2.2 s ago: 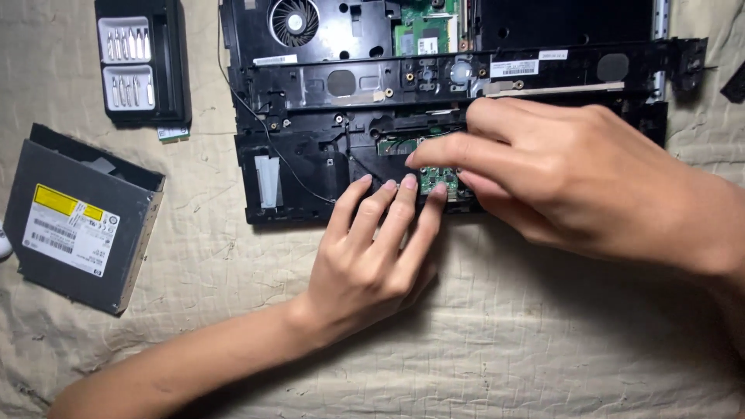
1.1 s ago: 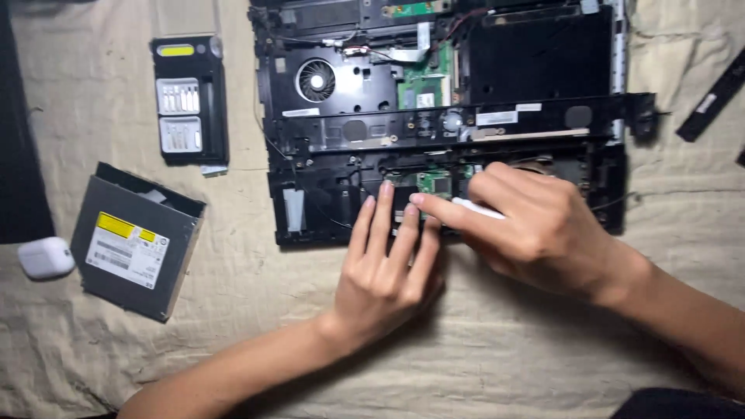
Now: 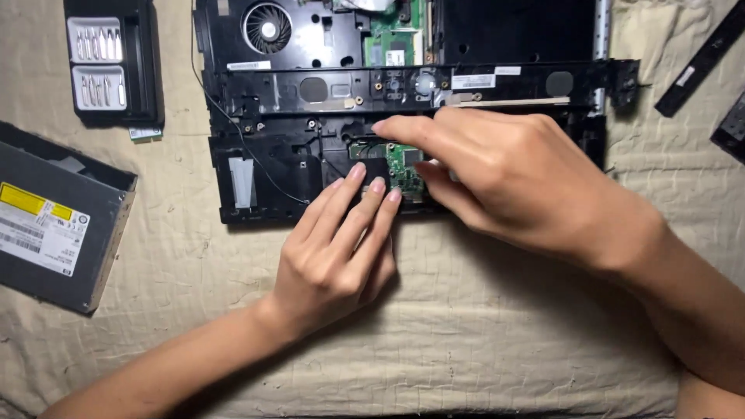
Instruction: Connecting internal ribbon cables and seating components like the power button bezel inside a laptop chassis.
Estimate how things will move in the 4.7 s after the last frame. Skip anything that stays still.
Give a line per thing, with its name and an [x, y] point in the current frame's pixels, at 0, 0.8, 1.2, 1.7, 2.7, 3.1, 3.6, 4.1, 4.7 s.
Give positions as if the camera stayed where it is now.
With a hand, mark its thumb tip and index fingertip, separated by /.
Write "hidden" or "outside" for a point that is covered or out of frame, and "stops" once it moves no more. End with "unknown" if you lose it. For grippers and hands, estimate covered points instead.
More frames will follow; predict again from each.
right hand: [431, 166]/[386, 129] [383, 116]/[366, 95] [377, 120]/[363, 105] [381, 117]/[365, 112] [379, 128]/[378, 115] [401, 107]/[398, 103] [404, 124]/[427, 135] [423, 136]/[377, 96] [392, 157]/[358, 131]

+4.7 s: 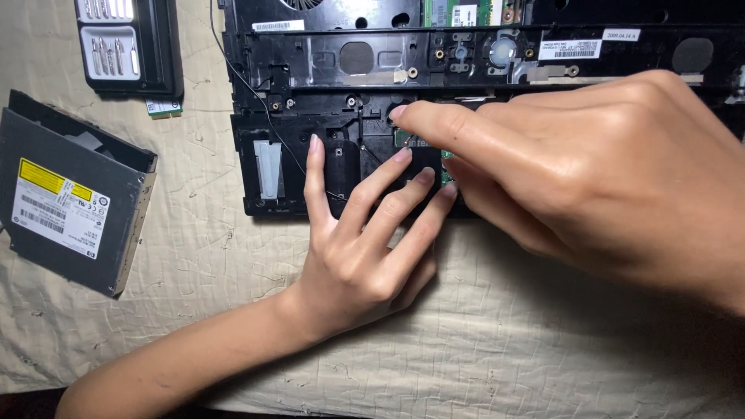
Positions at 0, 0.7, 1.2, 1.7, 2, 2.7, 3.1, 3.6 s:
white precision screwdriver: hidden hidden hidden hidden [592, 146] [506, 155] stops
left hand: [436, 236]/[449, 190] [435, 237]/[447, 190] [435, 232]/[444, 192] [437, 239]/[446, 192] [439, 233]/[456, 183] [441, 223]/[454, 181] [466, 244]/[456, 180] [460, 234]/[457, 183]
right hand: [459, 151]/[416, 114] [463, 157]/[416, 111] [457, 169]/[411, 142] [451, 174]/[439, 149] [534, 143]/[566, 95] [498, 159]/[495, 141] stops

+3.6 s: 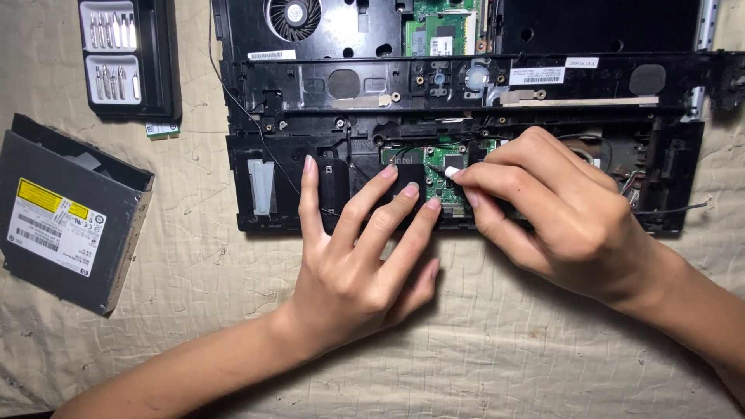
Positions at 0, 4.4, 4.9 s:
white precision screwdriver: [477, 184] outside [523, 156]
left hand: [439, 254]/[434, 207] [437, 266]/[437, 222] [426, 259]/[434, 218]
right hand: [470, 186]/[467, 170] [636, 358]/[655, 332] [493, 173]/[466, 209]

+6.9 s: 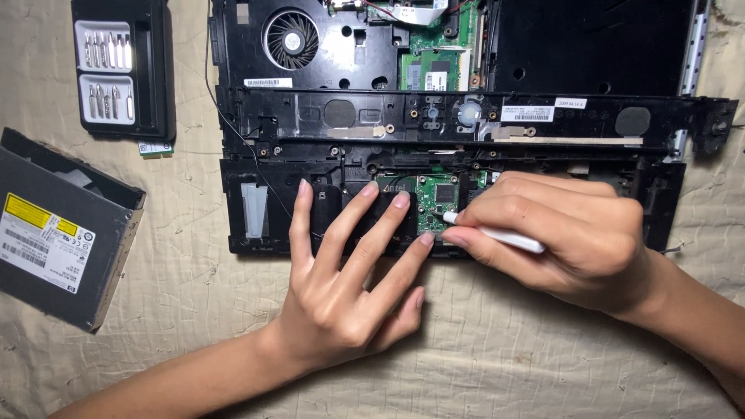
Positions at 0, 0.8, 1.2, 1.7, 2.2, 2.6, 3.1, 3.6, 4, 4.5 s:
white precision screwdriver: [491, 230] [494, 229] [492, 232] [494, 232] [480, 250] [442, 264] [434, 264] [441, 262] [445, 260] [450, 258]
left hand: [423, 286]/[427, 237] [421, 278]/[429, 236] [419, 275]/[430, 236] [417, 276]/[428, 237] [413, 274]/[428, 237] [417, 278]/[419, 237] [416, 279]/[416, 239] [407, 279]/[416, 238] stops
right hand: [446, 232]/[466, 224] [447, 236]/[467, 225] [447, 242]/[465, 228] [448, 238]/[467, 229] [452, 264]/[448, 244] [415, 261]/[407, 249] [411, 255]/[411, 250] [421, 254]/[406, 228] [417, 247]/[409, 228] [425, 258]/[422, 238]

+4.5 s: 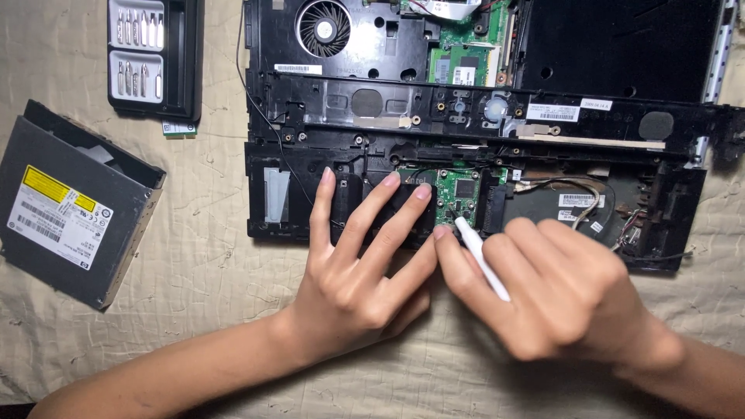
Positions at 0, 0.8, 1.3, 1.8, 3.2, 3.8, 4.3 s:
white precision screwdriver: [480, 255] [512, 224] [517, 208] [522, 214] [520, 220] [518, 222] [547, 214]
left hand: [435, 279]/[439, 237] [436, 273]/[450, 233] [436, 284]/[428, 237] [436, 282]/[432, 236] [441, 282]/[436, 237] [404, 228]/[397, 230] [380, 125]/[362, 65]
right hand: [455, 254]/[450, 234] [482, 209]/[491, 185] [493, 202]/[495, 180] [493, 207]/[493, 190] [493, 212]/[491, 198] [487, 215]/[484, 200] [522, 199]/[525, 179]

